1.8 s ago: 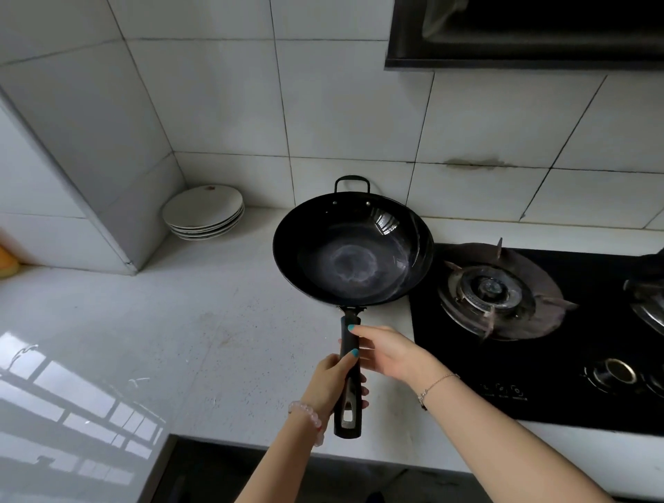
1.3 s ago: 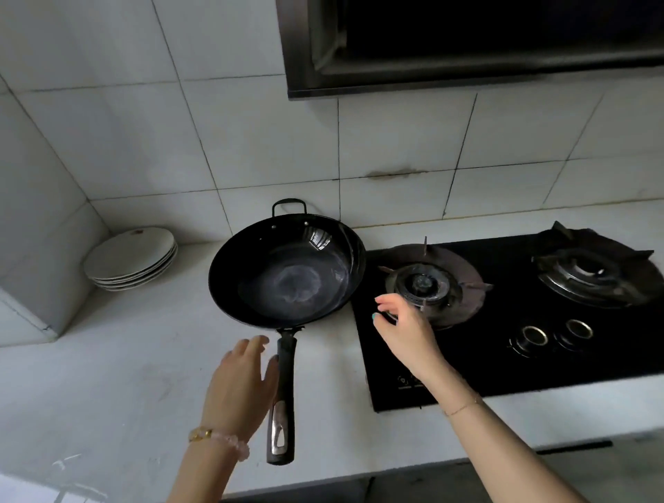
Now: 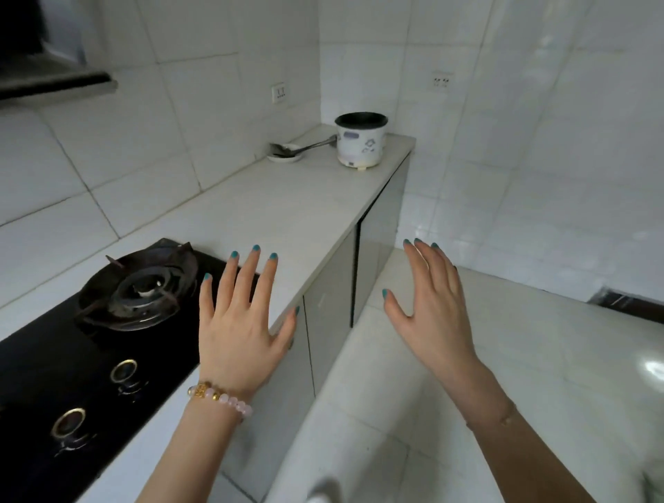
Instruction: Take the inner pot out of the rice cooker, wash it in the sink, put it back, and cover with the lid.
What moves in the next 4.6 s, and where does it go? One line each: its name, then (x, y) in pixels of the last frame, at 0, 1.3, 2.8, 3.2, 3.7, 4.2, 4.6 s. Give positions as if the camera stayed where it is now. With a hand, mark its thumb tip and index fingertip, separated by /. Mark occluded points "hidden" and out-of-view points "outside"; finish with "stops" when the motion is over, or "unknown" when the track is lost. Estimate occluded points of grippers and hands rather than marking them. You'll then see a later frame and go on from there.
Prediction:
black-lined rice cooker inner pot: (361, 120) (361, 120) (361, 127) (361, 125) (361, 97) (370, 129) (395, 173)
left hand: (289, 305)/(266, 260) (403, 147)/(391, 136) (347, 122)/(333, 120) (348, 121)/(336, 117) (352, 90)/(342, 83) (376, 120)/(367, 115) (419, 165)/(412, 170)
right hand: (390, 288)/(407, 245) (442, 138)/(450, 126) (369, 114)/(365, 111) (369, 111)/(366, 111) (366, 79)/(360, 78) (365, 111)/(362, 111) (377, 151)/(379, 148)

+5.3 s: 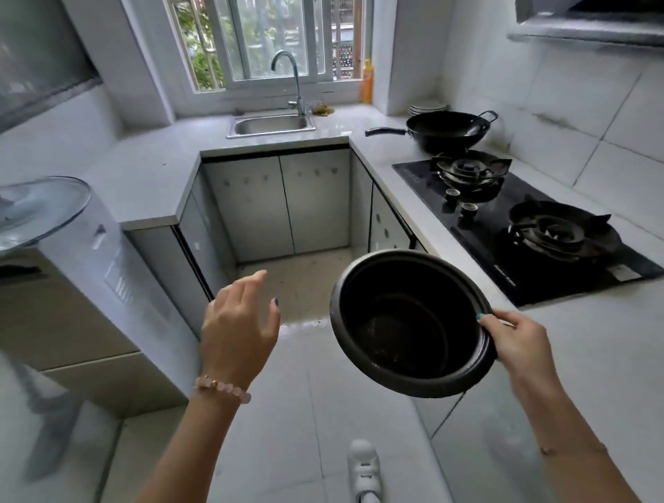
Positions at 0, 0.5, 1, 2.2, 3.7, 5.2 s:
black-lined rice cooker inner pot: (413, 323) (364, 220) (319, 183) (283, 103) (269, 117) (272, 116)
left hand: (273, 301)/(265, 278) (276, 220)/(264, 212) (247, 168)/(240, 163) (267, 109)/(268, 109) (261, 137)/(262, 134) (257, 132)/(258, 132)
right hand: (478, 317)/(481, 310) (398, 203)/(400, 202) (345, 168)/(351, 169) (304, 103)/(307, 104) (286, 94)/(292, 92) (286, 96)/(285, 97)

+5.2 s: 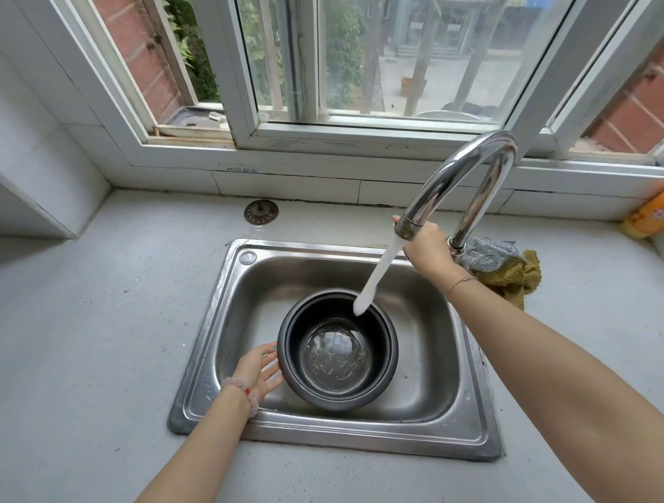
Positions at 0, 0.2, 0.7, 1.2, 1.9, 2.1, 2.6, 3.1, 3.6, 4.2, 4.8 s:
black-lined rice cooker inner pot: (337, 349) (337, 349) (336, 350) (335, 347) (334, 349) (340, 329) (369, 368) (324, 341) (345, 319) (339, 349) (353, 326)
chrome faucet lever handle: (409, 238) (407, 238) (413, 252) stops
left hand: (280, 347)/(285, 346) (280, 349)/(286, 345) (278, 358)/(288, 350) (282, 361)/(288, 350) (280, 330)/(277, 326) (282, 335)/(281, 324) (300, 371)/(299, 371) (270, 319)/(265, 301) (283, 338)/(279, 320) (279, 340)/(281, 328) (289, 344)/(288, 330)
right hand: (404, 233)/(399, 224) (409, 238)/(397, 219) (391, 334)/(407, 314) (385, 341)/(389, 334) (396, 347)/(393, 347) (401, 334)/(403, 326) (421, 322)/(428, 330) (386, 366)/(380, 363) (408, 328)/(405, 304) (399, 362)/(399, 356) (392, 339)/(393, 330)

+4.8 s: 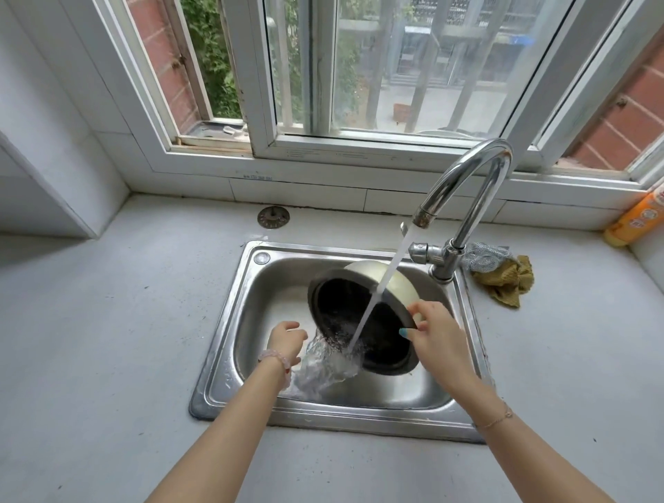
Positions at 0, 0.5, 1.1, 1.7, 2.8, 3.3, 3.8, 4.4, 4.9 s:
black-lined rice cooker inner pot: (366, 316) (383, 296) (366, 310) (383, 327) (388, 307) (384, 315) (386, 330) (374, 316) (369, 339)
left hand: (304, 336)/(302, 325) (334, 297)/(344, 305) (341, 321)/(345, 310) (338, 329)/(345, 329) (343, 361)/(349, 352) (333, 356)/(336, 352) (327, 357)/(332, 360) (302, 337)/(310, 308) (321, 315)/(320, 315)
right hand: (403, 328)/(404, 318) (426, 337)/(421, 324) (404, 359)/(406, 361) (419, 377)/(410, 369) (426, 307)/(428, 289) (416, 329)/(421, 309) (435, 355)/(428, 343) (423, 354)/(407, 348) (432, 318)/(416, 321)

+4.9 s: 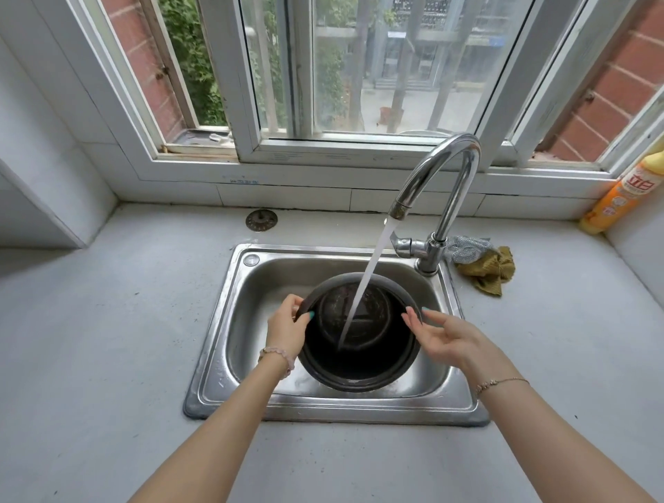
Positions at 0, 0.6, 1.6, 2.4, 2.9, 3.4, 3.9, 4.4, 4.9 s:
black-lined rice cooker inner pot: (357, 332) (339, 323) (341, 333) (341, 334) (347, 296) (354, 275) (363, 259) (380, 271) (399, 302)
left hand: (310, 311)/(309, 311) (293, 334)/(288, 328) (298, 342)/(295, 339) (297, 352)/(291, 333) (300, 326)/(291, 313) (273, 300)/(273, 290) (251, 320)/(259, 314) (235, 321)/(238, 308) (301, 339)/(278, 298)
right hand: (415, 308)/(402, 313) (413, 260)/(406, 252) (394, 227)/(390, 219) (385, 350)/(383, 341) (396, 304)/(393, 287) (406, 293)/(404, 272) (427, 284)/(419, 279) (440, 299)/(435, 293) (455, 328)/(463, 310)

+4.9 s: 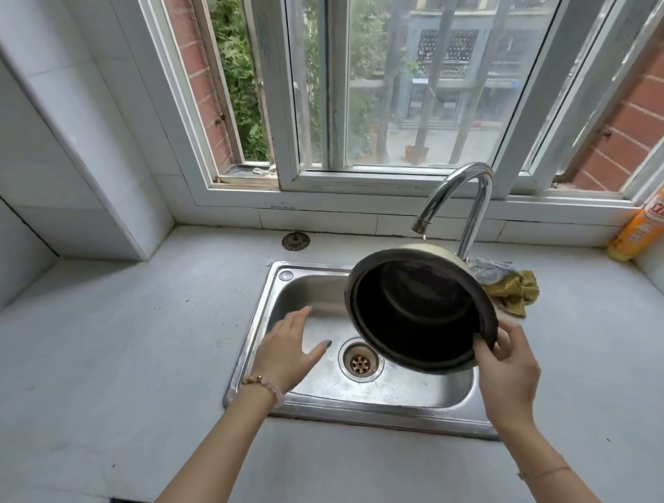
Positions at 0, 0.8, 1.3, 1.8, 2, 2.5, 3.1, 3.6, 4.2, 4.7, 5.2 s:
black-lined rice cooker inner pot: (420, 308) (431, 331) (405, 343) (490, 458) outside hidden hidden hidden hidden hidden hidden
left hand: (331, 337)/(311, 303) (388, 358)/(387, 328) (356, 367)/(365, 337) (409, 444)/(434, 418) outside unknown
right hand: (473, 333)/(480, 316) (479, 373)/(488, 354) (456, 399)/(462, 382) outside outside unknown

